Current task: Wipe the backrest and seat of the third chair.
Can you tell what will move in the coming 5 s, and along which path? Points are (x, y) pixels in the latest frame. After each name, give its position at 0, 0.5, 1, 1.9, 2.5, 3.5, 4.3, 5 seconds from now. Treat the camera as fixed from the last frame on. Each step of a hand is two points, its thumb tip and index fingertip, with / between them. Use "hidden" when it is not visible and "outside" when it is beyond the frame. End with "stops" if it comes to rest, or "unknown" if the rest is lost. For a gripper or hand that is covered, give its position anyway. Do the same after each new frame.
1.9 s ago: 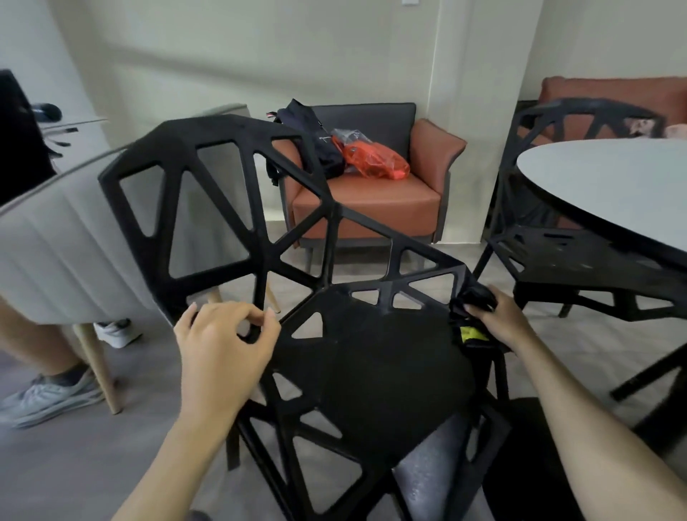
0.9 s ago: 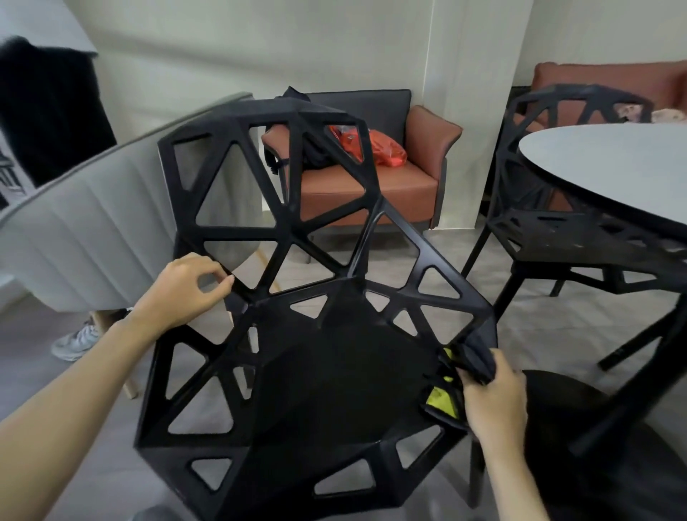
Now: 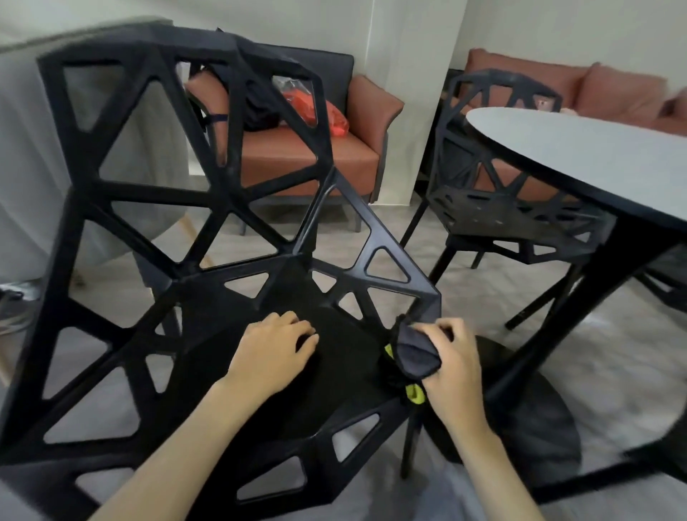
dark grey and yellow cloth: (410, 360) (428, 342) (406, 314) (377, 288) (338, 278) (345, 284) (293, 263) (302, 285)
right hand: (422, 357)/(416, 330) (427, 336)/(433, 315) (419, 312)/(414, 286) (395, 282)/(387, 264) (353, 275)/(345, 264) (356, 280)/(349, 266) (305, 258)/(299, 241) (300, 278)/(298, 260)

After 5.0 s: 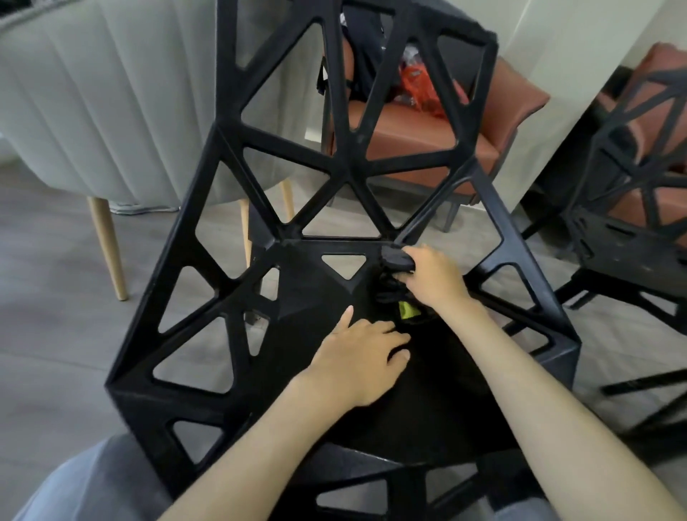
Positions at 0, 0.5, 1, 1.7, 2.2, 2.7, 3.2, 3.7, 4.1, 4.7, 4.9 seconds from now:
black lattice chair: (341, 279) (341, 279) (341, 279) (341, 279) (352, 273) (356, 275) (384, 266) (374, 261) stops
dark grey and yellow cloth: (399, 281) (378, 314) (348, 385) (484, 251) (491, 274) (504, 279) (523, 291) (545, 285) (558, 421) (556, 375) (536, 276)
left hand: (408, 344)/(410, 326) (322, 310)/(326, 312) (234, 281)/(245, 273) (231, 266)/(227, 239) (236, 238)/(231, 222) (240, 215)/(236, 208) (286, 182)/(287, 175) (367, 226)/(371, 212) (474, 330)/(479, 325) (501, 354)/(465, 302) (495, 352)/(461, 307)
right hand: (400, 274)/(401, 253) (383, 305)/(386, 283) (356, 375)/(350, 344) (497, 248)/(508, 231) (495, 249)/(503, 246) (511, 255)/(519, 251) (530, 266)/(544, 265) (565, 250)/(573, 249) (571, 418)/(556, 383) (568, 362)/(551, 335) (561, 263)/(547, 237)

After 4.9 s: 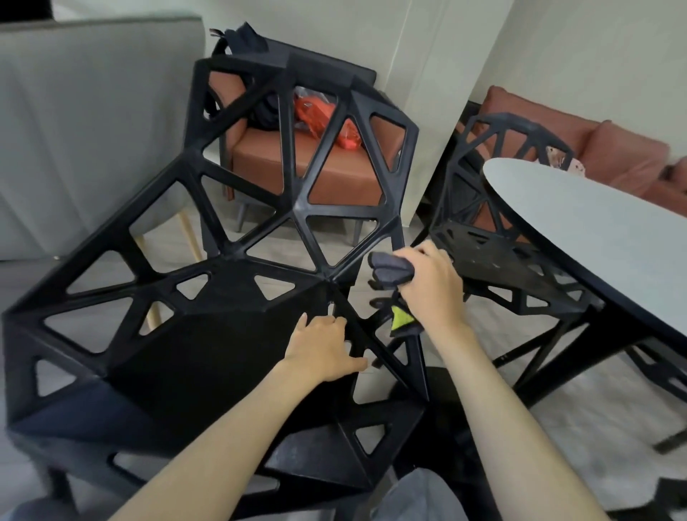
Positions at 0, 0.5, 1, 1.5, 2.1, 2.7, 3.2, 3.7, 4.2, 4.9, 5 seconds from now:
black lattice chair: (263, 295) (263, 295) (263, 295) (263, 295) (263, 295) (263, 295) (263, 295) (263, 295) (263, 295) (274, 272) (275, 270)
dark grey and yellow cloth: (393, 290) (393, 298) (394, 285) (361, 249) (363, 242) (351, 328) (368, 329) (383, 282) (381, 282) (394, 133) (382, 161)
left hand: (370, 359)/(345, 323) (367, 356)/(345, 323) (369, 353)/(343, 319) (368, 351)/(341, 319) (369, 353)/(342, 320) (369, 353)/(340, 323) (368, 354)/(341, 322) (345, 273)/(338, 249) (334, 163)/(319, 137) (319, 173)/(308, 160) (320, 172)/(308, 159)
right hand: (408, 278)/(396, 258) (393, 277)/(388, 266) (405, 267)/(389, 261) (371, 231)/(359, 227) (377, 228)/(369, 217) (366, 319)/(357, 310) (381, 312)/(367, 304) (400, 281)/(393, 261) (391, 285)/(389, 256) (413, 144)/(411, 113) (403, 168)/(399, 137)

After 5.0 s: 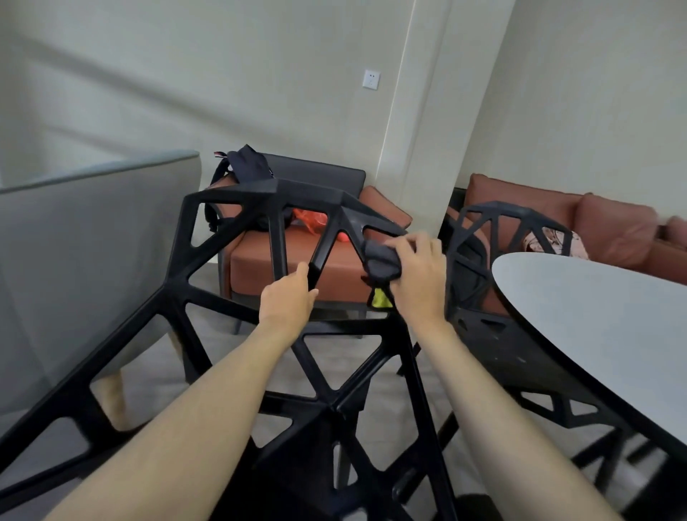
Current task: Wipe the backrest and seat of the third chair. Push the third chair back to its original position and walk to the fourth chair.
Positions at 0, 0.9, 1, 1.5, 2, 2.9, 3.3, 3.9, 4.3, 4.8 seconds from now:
black lattice chair: (268, 403) (269, 403) (269, 403) (269, 402) (257, 408) (255, 407) (257, 409) (250, 250) (250, 250) (280, 283)
dark grey and yellow cloth: (381, 273) (345, 230) (338, 225) (365, 277) (363, 339) (280, 361) (386, 337) (414, 336) (589, 209) (495, 266)
left hand: (315, 286)/(302, 274) (314, 286)/(302, 275) (314, 286)/(302, 274) (315, 288)/(302, 276) (311, 284)/(299, 274) (312, 285)/(301, 276) (311, 287)/(299, 278) (254, 265)/(266, 273) (137, 89)/(160, 126) (208, 138)/(213, 152)
right hand: (405, 278)/(396, 249) (368, 232)/(359, 208) (364, 227)/(353, 205) (386, 281)/(377, 255) (379, 334)/(362, 321) (301, 347)/(296, 322) (407, 344)/(408, 319) (434, 335)/(426, 303) (619, 215)/(589, 158) (519, 268)/(514, 234)

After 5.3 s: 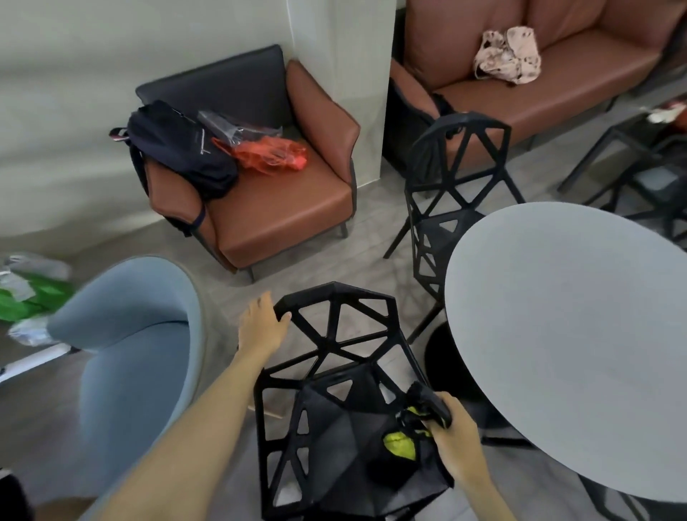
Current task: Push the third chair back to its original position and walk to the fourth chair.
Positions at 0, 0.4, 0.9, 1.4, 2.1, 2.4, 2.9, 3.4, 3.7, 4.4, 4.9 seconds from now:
black lattice chair: (343, 403) (341, 405) (339, 375) (334, 391) (356, 422) (352, 442) (313, 447) (329, 469) (375, 483) (373, 467) (393, 414)
dark grey and yellow cloth: (416, 424) (408, 436) (412, 463) (446, 498) outside outside outside outside outside outside outside
left hand: (289, 313)/(267, 294) (315, 299)/(302, 298) (291, 274)/(276, 282) (259, 312)/(242, 324) (293, 365)/(275, 375) (273, 409)/(257, 424) (198, 446)/(177, 454) (201, 499)/(182, 512) (264, 488)/(255, 493) (270, 430)/(271, 461) (296, 407)/(300, 429)
right hand: (427, 425)/(423, 405) (419, 434)/(418, 411) (424, 457)/(425, 439) (458, 493)/(459, 477) outside outside outside outside outside outside outside

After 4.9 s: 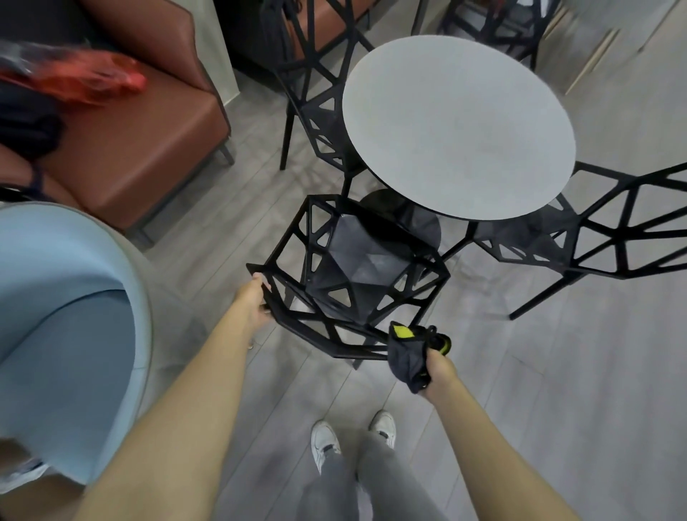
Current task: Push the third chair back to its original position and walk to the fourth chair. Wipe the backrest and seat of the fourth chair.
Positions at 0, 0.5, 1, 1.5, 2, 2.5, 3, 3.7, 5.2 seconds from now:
black lattice chair: (346, 281) (358, 301) stops
dark grey and yellow cloth: (413, 352) (407, 276) (360, 197) (328, 121) (304, 72) (280, 50) (293, 93) (296, 118) (256, 86)
black lattice chair: (320, 91) (320, 91) (320, 91) (320, 91) (320, 91) (320, 91) (320, 91) (321, 85) (317, 74)
left hand: (263, 274)/(276, 288) (258, 251)/(253, 274) (265, 174)/(268, 185) (284, 88)/(288, 100) (263, 14)/(265, 22) outside outside outside outside
right hand: (416, 350)/(410, 352) (415, 271)/(419, 264) (370, 197)/(375, 186) (337, 127)/(345, 108) (310, 78)/(319, 59) (288, 53)/(295, 41) (300, 95)/(305, 92) (299, 114)/(300, 120) (265, 82)/(267, 85)

